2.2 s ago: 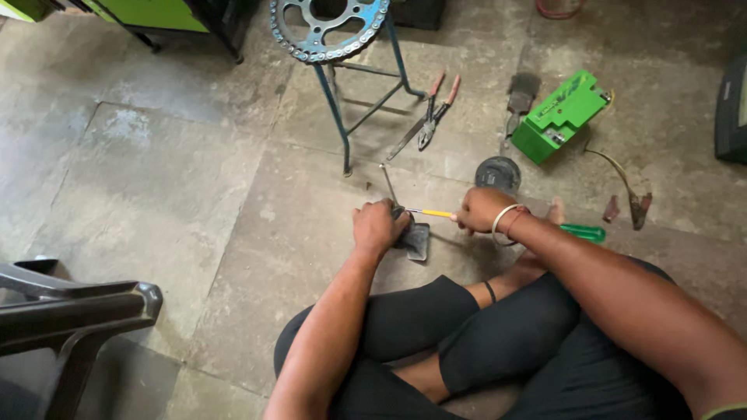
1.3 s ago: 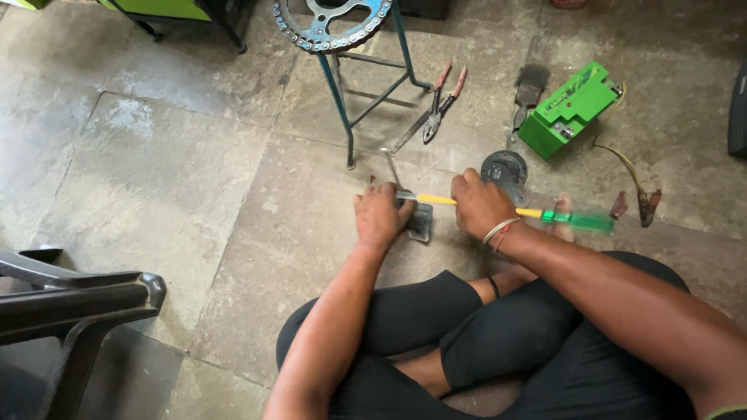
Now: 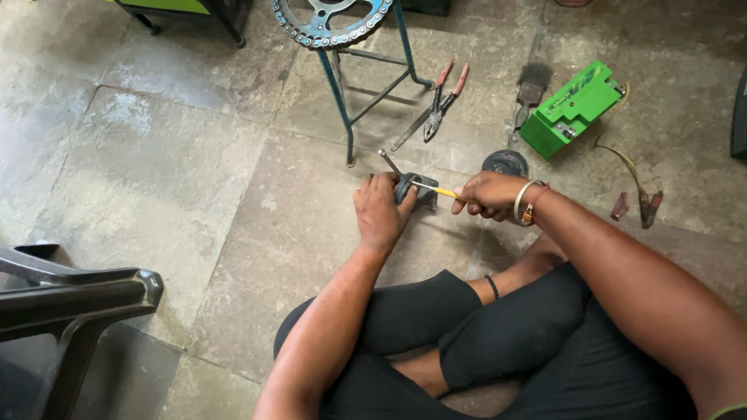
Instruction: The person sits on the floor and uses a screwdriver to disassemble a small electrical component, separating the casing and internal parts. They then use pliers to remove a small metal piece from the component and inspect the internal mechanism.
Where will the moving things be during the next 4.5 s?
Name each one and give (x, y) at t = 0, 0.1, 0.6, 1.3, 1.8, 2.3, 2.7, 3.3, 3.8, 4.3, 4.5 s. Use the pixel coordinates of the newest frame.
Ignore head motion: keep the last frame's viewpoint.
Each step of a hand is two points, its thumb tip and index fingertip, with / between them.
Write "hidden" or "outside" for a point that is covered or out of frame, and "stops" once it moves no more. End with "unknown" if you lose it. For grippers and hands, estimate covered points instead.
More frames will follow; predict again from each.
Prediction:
long yellow screwdriver with green handle: (496, 205) (496, 207) (527, 198) (517, 193) (508, 199) (499, 191) (492, 208) (480, 204) stops
black horn body with flared mouth: (414, 192) (416, 193) (420, 198) (429, 206) (416, 206) (423, 213) (429, 221) (444, 222) (442, 228) stops
left hand: (414, 190)/(398, 179) (414, 191)/(399, 181) (417, 191)/(399, 184) (420, 194)/(403, 191) (408, 191)/(392, 191) (415, 203)/(402, 192) (421, 205)/(408, 200) (433, 205)/(425, 199) (438, 219)/(433, 199) (437, 215)/(442, 199) (437, 214)/(439, 200)
right hand: (456, 191)/(457, 213) (457, 190)/(458, 211) (453, 190)/(462, 187) (457, 196)/(462, 187) (459, 195)/(468, 195) (455, 193)/(463, 192) (439, 204)/(433, 195) (432, 211)/(428, 206) (431, 214)/(428, 210) (435, 217)/(435, 204) (435, 216)/(435, 203)

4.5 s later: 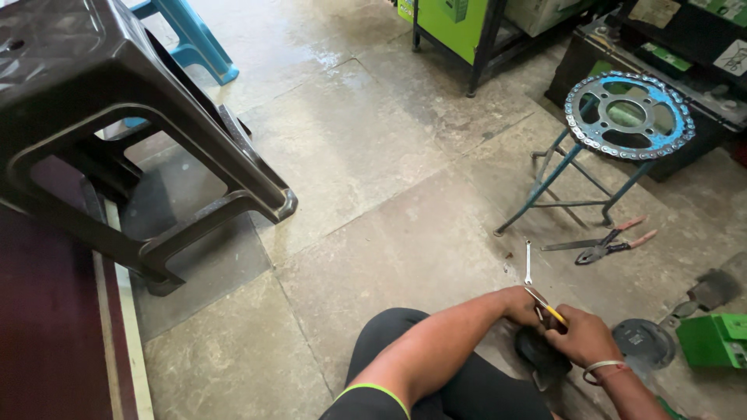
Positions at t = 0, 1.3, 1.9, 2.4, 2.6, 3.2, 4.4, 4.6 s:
long yellow screwdriver with green handle: (598, 352) (608, 349) (624, 337) (607, 333) (562, 301) (565, 309) (621, 312) (623, 310)
black horn body with flared mouth: (540, 351) (546, 342) (538, 333) (498, 250) (479, 234) (503, 230) (559, 277) (556, 280)
small silver spanner: (528, 262) (528, 262) (528, 262) (528, 262) (528, 262) (546, 256) (608, 275) (606, 276)
left hand: (540, 333)/(550, 322) (546, 335)/(517, 291) (540, 340)/(517, 311) (501, 245)/(480, 229) (482, 225)/(464, 212) (513, 239)/(497, 208) (550, 289)/(567, 262) (552, 291)/(566, 266)
right hand: (548, 333)/(554, 323) (562, 311)/(565, 308) (588, 305)/(592, 306) (561, 296)/(565, 293) (531, 273)/(544, 273) (539, 264)/(543, 267) (582, 283)/(583, 277) (584, 284)/(584, 276)

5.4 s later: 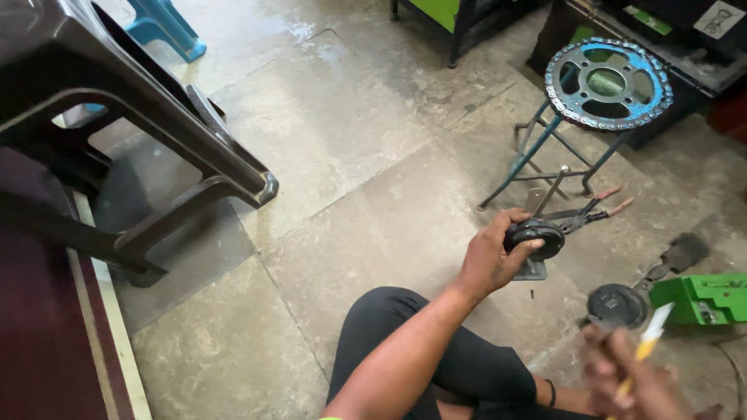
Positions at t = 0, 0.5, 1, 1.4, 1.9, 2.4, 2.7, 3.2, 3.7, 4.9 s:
long yellow screwdriver with green handle: (628, 383) (552, 370) (539, 343) (540, 341) (564, 343) (581, 342) (580, 341) (579, 326) (584, 314) (589, 312)
black horn body with flared mouth: (535, 243) (523, 234) (528, 229) (525, 232) (532, 231) (515, 248) (519, 243) (500, 243) (499, 239) (499, 249)
small silver spanner: (551, 191) (526, 179) (530, 174) (538, 182) (553, 191) (545, 218) (545, 211) (516, 208) (508, 201) (512, 212)
left hand: (539, 244)/(525, 216) (525, 232)/(508, 207) (526, 225)/(512, 202) (524, 230)/(514, 206) (528, 232)/(523, 207) (518, 250)/(514, 231) (520, 250)/(513, 228) (505, 247)/(493, 227) (501, 243)/(489, 223) (506, 251)/(493, 232)
right hand: (628, 332)/(615, 336) (566, 370)/(565, 359) (535, 392)/(541, 363) (543, 413)/(547, 372) (572, 419)/(562, 375) (587, 394)/(602, 368) (588, 376)/(593, 348) (621, 373)/(593, 372) (635, 353)/(623, 357) (615, 334)/(614, 348)

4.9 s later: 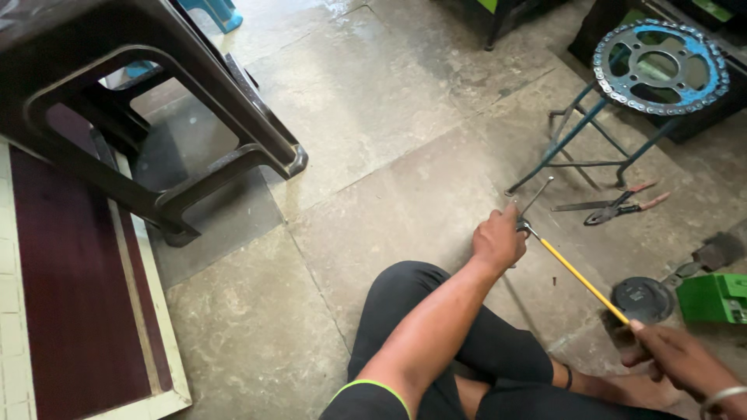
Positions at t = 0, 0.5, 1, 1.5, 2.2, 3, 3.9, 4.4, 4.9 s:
long yellow screwdriver with green handle: (607, 303) (606, 315) (606, 318) (621, 329) (633, 325) (636, 327) (633, 340) (645, 340) (653, 335)
black horn body with flared mouth: (519, 232) (520, 238) (518, 248) (521, 253) (523, 251) (527, 253) (529, 261) (526, 263) (525, 266)
small silver spanner: (536, 197) (535, 205) (530, 216) (534, 220) (535, 219) (542, 222) (546, 227) (542, 227) (534, 227)
left hand: (527, 235)/(515, 215) (526, 244)/(517, 219) (525, 252)/(514, 232) (526, 255)/(517, 236) (527, 253)/(519, 245) (532, 258)/(524, 247) (533, 262)/(525, 251) (532, 264)/(521, 254) (532, 271)/(519, 252)
right hand: (632, 327)/(630, 341) (615, 319)/(608, 328) (606, 329)/(619, 337) (604, 324)/(617, 326) (604, 315)/(620, 320) (606, 313)/(616, 313) (594, 310)/(604, 314) (594, 310)/(608, 309) (590, 303)/(604, 299)

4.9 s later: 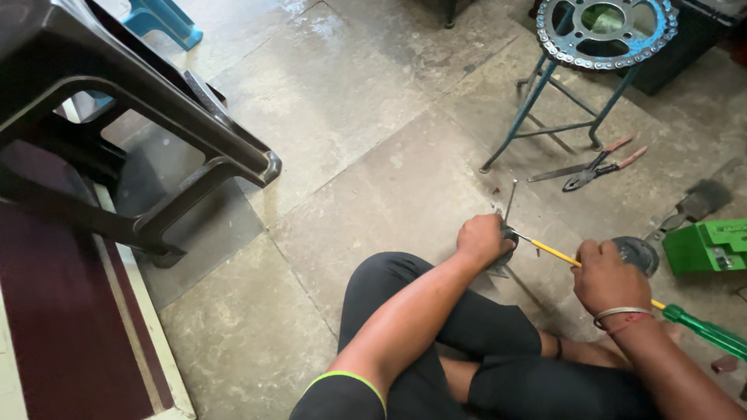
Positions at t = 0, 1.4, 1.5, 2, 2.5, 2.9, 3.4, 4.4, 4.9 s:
long yellow screwdriver with green handle: (633, 293) (573, 328) stops
black horn body with flared mouth: (505, 241) (494, 238) (495, 241) (500, 236) (496, 214) (520, 216) (496, 210) (531, 211) (530, 210)
round red horn casing: hidden hidden hidden hidden hidden (502, 209) (482, 202) (467, 183) (462, 184)
left hand: (512, 246)/(498, 228) (502, 238)/(493, 221) (503, 242)/(493, 221) (511, 237)/(506, 220) (496, 202)/(487, 192) (504, 184)/(503, 204) (476, 171)/(492, 187) (432, 151)/(472, 159) (425, 157)/(467, 161)
right hand: (571, 269)/(584, 263) (526, 260)/(529, 255) (519, 235)/(521, 225) (514, 235)/(520, 230) (525, 229)/(528, 222) (501, 226)/(532, 193) (475, 225)/(504, 182) (565, 207)/(526, 184) (563, 203)/(530, 186)

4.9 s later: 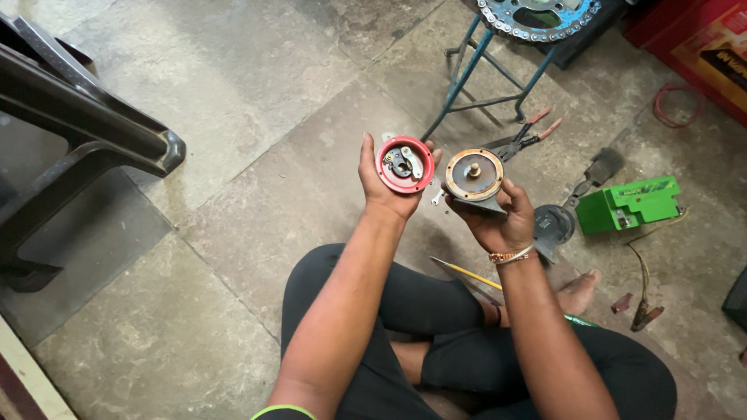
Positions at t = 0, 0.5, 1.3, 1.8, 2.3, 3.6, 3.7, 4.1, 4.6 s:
black horn body with flared mouth: (476, 188) (470, 189) (471, 191) (463, 194) (461, 194) (420, 231) (415, 234) (409, 228) (430, 221)
round red horn casing: (405, 165) (411, 165) (411, 159) (402, 163) (400, 163) (381, 187) (375, 195) (373, 198) (371, 202)
metal diaphragm disc with tan rim: (474, 174) (467, 177) (469, 178) (460, 182) (458, 183) (419, 223) (415, 226) (410, 221) (431, 212)
left hand: (363, 135)/(409, 139) (371, 136)/(413, 141) (379, 132)/(402, 140) (370, 132)/(407, 139) (370, 131)/(405, 138) (370, 156)/(374, 170) (371, 171)/(373, 185) (370, 171)/(358, 178) (419, 170)/(411, 163)
right hand: (509, 179)/(474, 162) (499, 179)/(469, 169) (497, 181)/(470, 171) (488, 185)/(463, 174) (487, 185)/(474, 188) (428, 225)/(429, 217) (423, 224)/(429, 211) (412, 220)/(414, 210) (435, 207)/(435, 200)

